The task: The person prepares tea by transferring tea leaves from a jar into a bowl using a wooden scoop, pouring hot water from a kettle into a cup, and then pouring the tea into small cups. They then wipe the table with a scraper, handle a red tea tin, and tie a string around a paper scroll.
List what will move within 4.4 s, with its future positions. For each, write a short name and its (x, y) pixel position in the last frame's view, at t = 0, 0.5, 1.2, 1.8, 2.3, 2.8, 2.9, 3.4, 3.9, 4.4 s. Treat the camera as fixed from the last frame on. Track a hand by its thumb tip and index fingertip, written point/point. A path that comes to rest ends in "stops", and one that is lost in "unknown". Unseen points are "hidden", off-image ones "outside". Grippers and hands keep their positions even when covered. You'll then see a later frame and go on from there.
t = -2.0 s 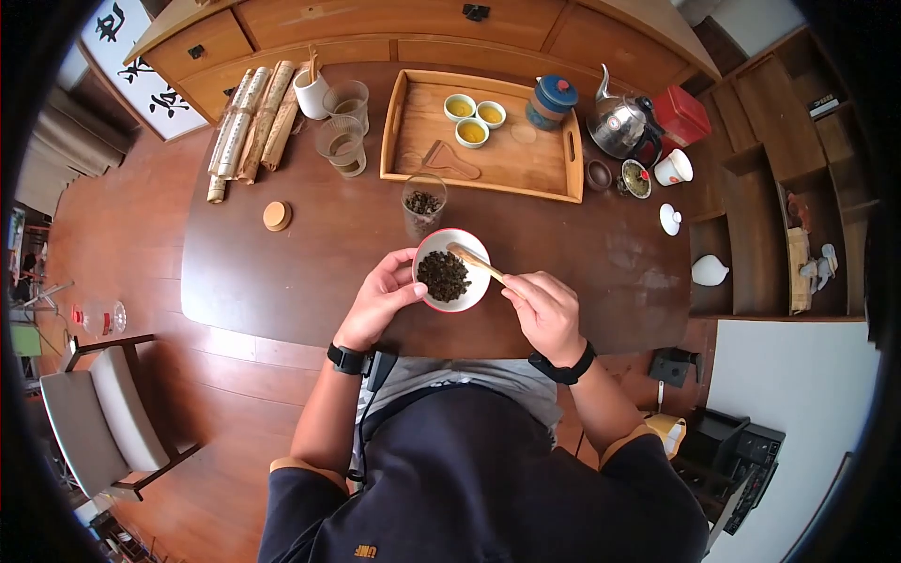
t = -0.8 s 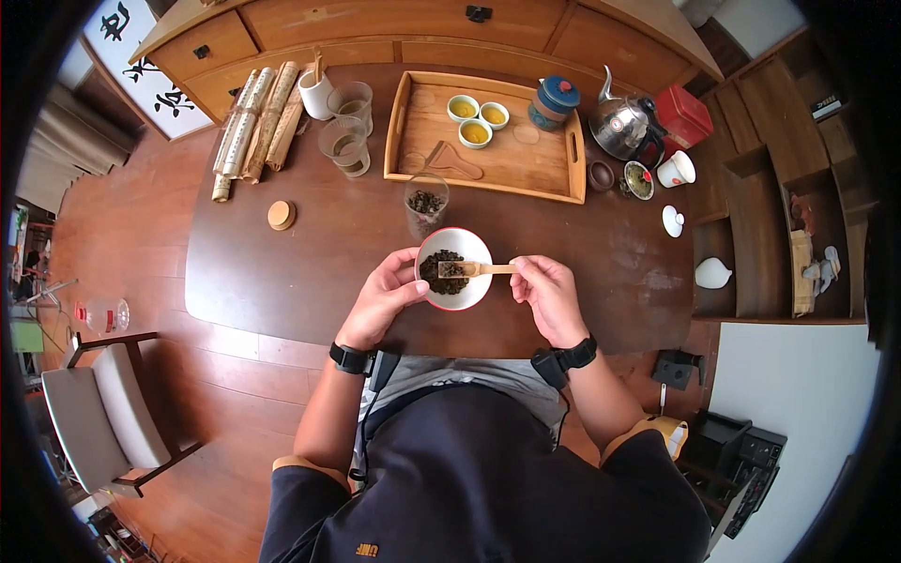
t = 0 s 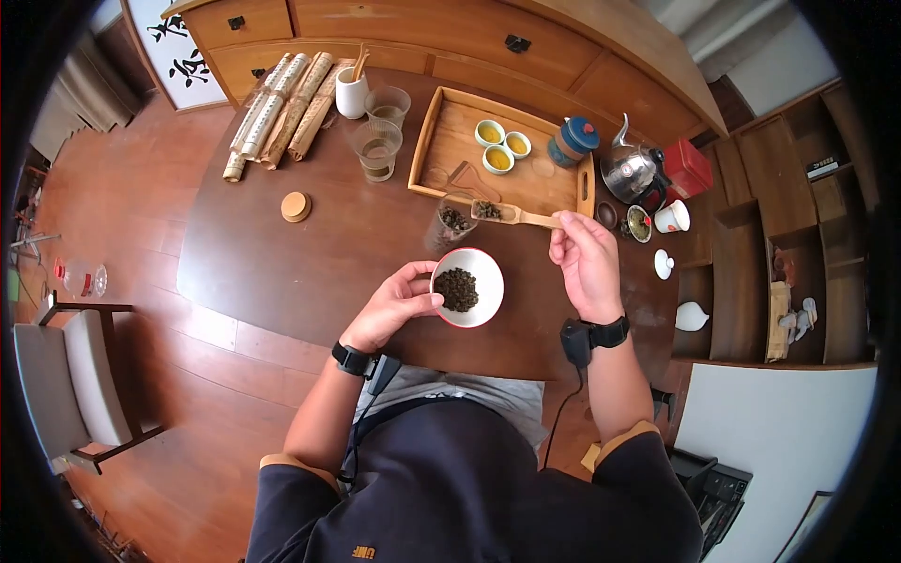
wooden tea scoop: (518, 215) (498, 211) (493, 201) (525, 268) (497, 293) (515, 283) (511, 282) (496, 304) (489, 298) (492, 289)
right hand: (567, 215)/(555, 216) (527, 218)/(524, 206) (517, 189)/(515, 190) (560, 263)/(554, 258) (512, 315)/(512, 302) (529, 302)/(533, 289) (528, 302)/(532, 291) (524, 310)/(516, 303) (526, 295)/(514, 296) (535, 285)/(523, 285)

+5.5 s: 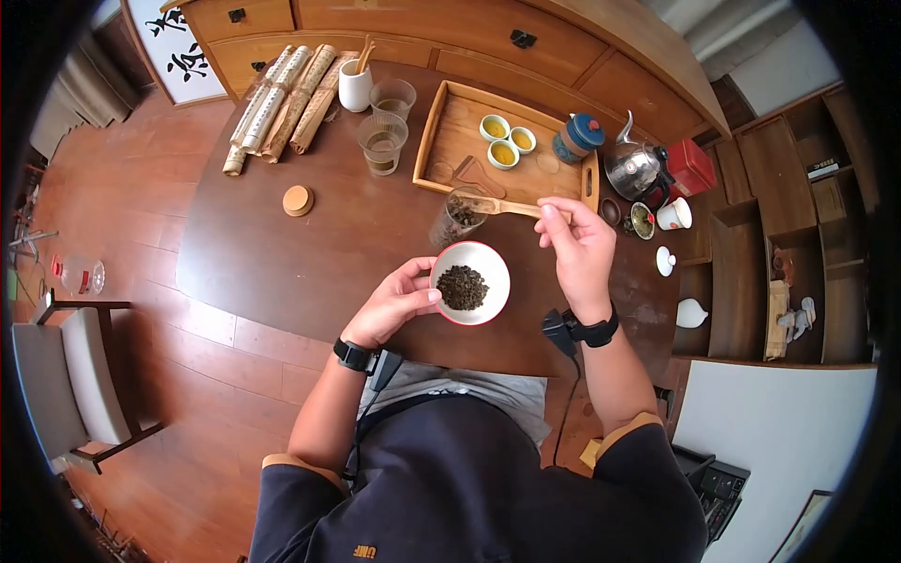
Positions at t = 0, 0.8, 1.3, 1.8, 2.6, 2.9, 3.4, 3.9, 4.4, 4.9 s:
wooden tea scoop: (503, 205) (519, 267) (524, 275) (502, 295) (497, 287) (505, 281) (527, 218) (506, 210) (525, 264) (504, 299)
right hand: (545, 211)/(540, 204) (543, 273)/(544, 267) (539, 292)/(542, 281) (533, 299)/(526, 294) (536, 282)/(524, 282) (546, 272)/(535, 274) (578, 214)/(564, 214) (537, 224)/(535, 214) (553, 265)/(551, 263) (529, 312)/(531, 304)

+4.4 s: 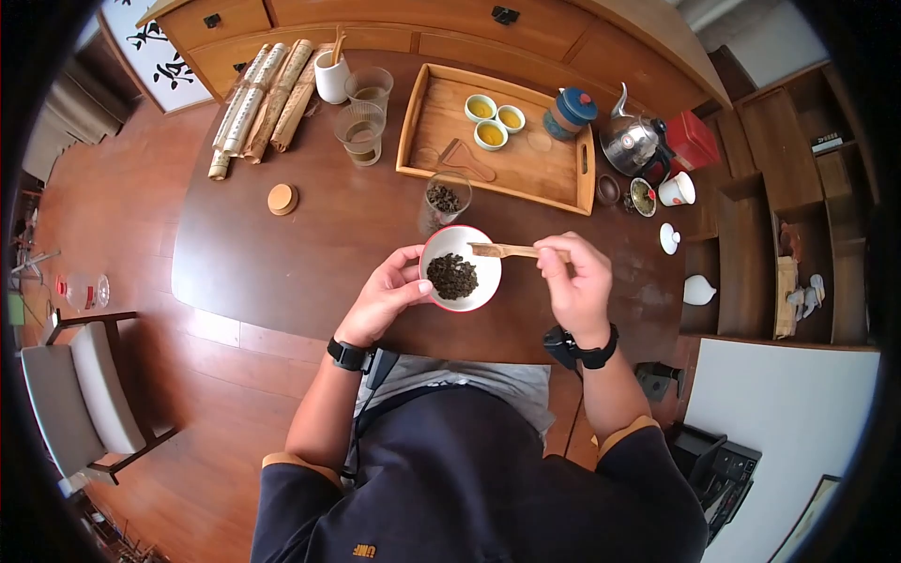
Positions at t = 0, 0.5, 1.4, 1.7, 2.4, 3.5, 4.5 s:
wooden tea scoop: (512, 251) (494, 287) (488, 278) (506, 265) (496, 196) (485, 277) (497, 258)
left hand: (429, 281)/(433, 251) (439, 284)/(438, 252) (444, 291)/(440, 253) (446, 292)/(442, 254) (441, 295)/(439, 255) (448, 292)/(440, 253) (433, 285)/(434, 251)
right hand: (543, 250)/(541, 248) (522, 300)/(523, 292) (533, 274)/(519, 275) (554, 261)/(539, 261) (527, 213)/(526, 197) (523, 271)/(514, 270) (542, 249)/(532, 248)

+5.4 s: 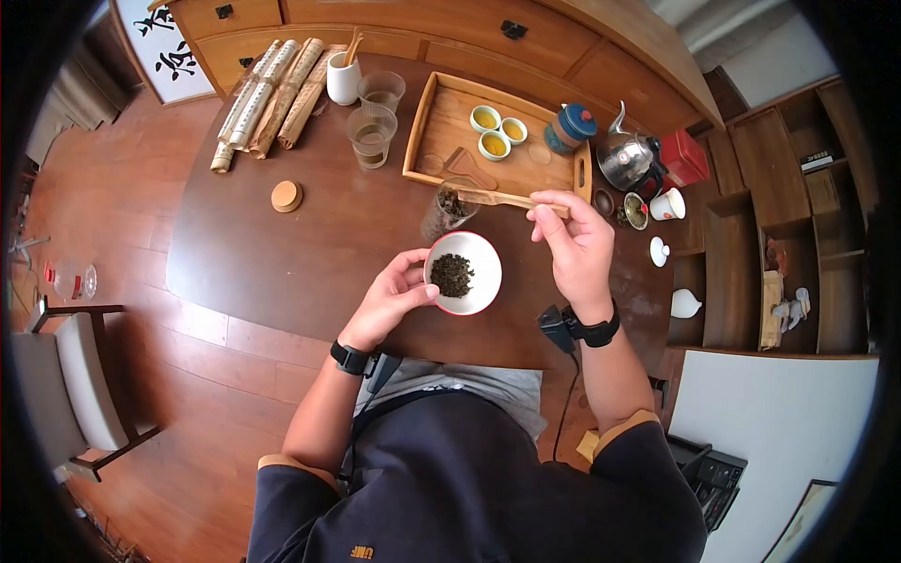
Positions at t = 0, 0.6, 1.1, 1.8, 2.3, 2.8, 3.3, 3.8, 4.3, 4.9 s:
white bowl with red rim: (463, 273) (469, 277) (473, 285) (475, 285) (475, 287) (474, 283) (482, 269) (479, 270) (475, 273) (466, 274)
wooden tea scoop: (508, 198) (520, 265) (499, 279) (501, 289) (501, 290) (517, 279) (508, 282) (494, 297) (488, 291) (492, 277)
left hand: (435, 288)/(436, 255) (447, 293)/(443, 254) (450, 301)/(447, 259) (452, 303)/(449, 259) (452, 304)/(449, 258) (453, 302)/(448, 257) (465, 291)/(455, 249) (469, 289)/(452, 253) (454, 286)/(446, 255) (435, 286)/(437, 255)
right hand: (539, 209)/(534, 196) (537, 267)/(535, 259) (516, 299)/(511, 288) (516, 305)/(510, 292) (516, 305)/(511, 295) (532, 300)/(531, 285) (533, 309)/(536, 295) (521, 314)/(516, 303) (526, 295)/(514, 292) (537, 281)/(524, 278)

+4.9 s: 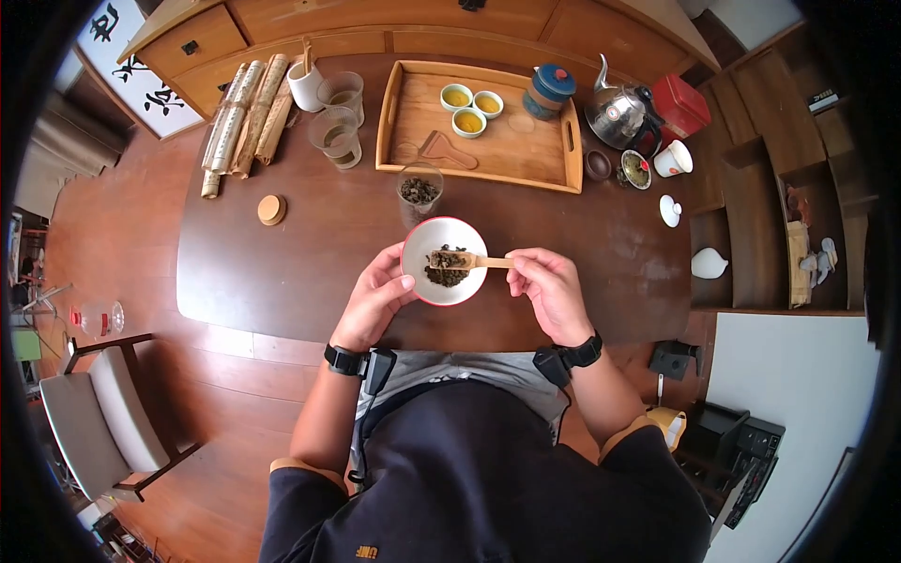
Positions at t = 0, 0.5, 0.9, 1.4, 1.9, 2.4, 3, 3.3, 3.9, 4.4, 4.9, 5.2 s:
white bowl with red rim: (445, 260) (448, 262) (440, 259) (441, 259) (454, 263) (463, 264) (469, 264) stops
wooden tea scoop: (473, 260) (489, 211) (461, 178) (457, 182) (513, 238) (492, 266) (494, 262) (496, 261) (504, 256) (500, 262) (505, 253) (501, 269)
left hand: (411, 277)/(415, 245) (412, 277)/(418, 243) (403, 276)/(410, 242) (406, 276)/(412, 241) (425, 283)/(425, 245) (436, 285)/(432, 243) (442, 284)/(439, 240) (441, 283)/(438, 240) (437, 281)/(434, 238) (438, 280)/(435, 237) (438, 272)/(434, 236) (444, 267)/(440, 239)
right hand: (521, 259)/(508, 257) (540, 211)/(526, 207) (512, 176)/(502, 168) (490, 191)/(485, 178) (548, 253)/(544, 238) (531, 286)/(524, 272) (527, 278)/(521, 266) (528, 280)/(521, 267) (538, 274)/(531, 262) (533, 277)/(527, 264) (540, 276)/(534, 261) (535, 288)/(529, 273)

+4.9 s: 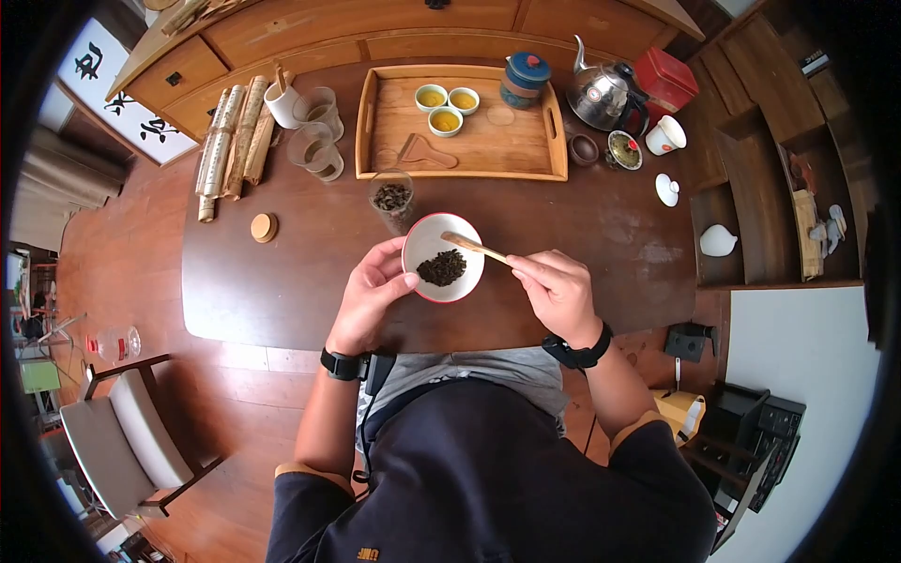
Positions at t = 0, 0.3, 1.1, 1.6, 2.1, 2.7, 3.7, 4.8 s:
white bowl with red rim: (443, 258) (448, 258) (437, 260) (429, 263) (426, 267) (424, 264) (438, 294) (437, 263)
wooden tea scoop: (483, 251) (483, 266) (461, 271) (467, 252) (440, 178) (438, 188) (480, 271) (463, 195)
left hand: (417, 276)/(413, 239) (423, 270)/(420, 242) (412, 275)/(407, 247) (400, 281)/(400, 249) (398, 285)/(400, 252) (392, 283)/(395, 251) (399, 306)/(409, 266) (407, 281)/(415, 242)
right hand: (522, 271)/(513, 256) (519, 283)/(511, 269) (503, 265)/(492, 265) (511, 245)/(499, 244) (489, 177)/(475, 173) (488, 180)/(473, 178) (534, 233)/(517, 239) (505, 148)/(493, 147)

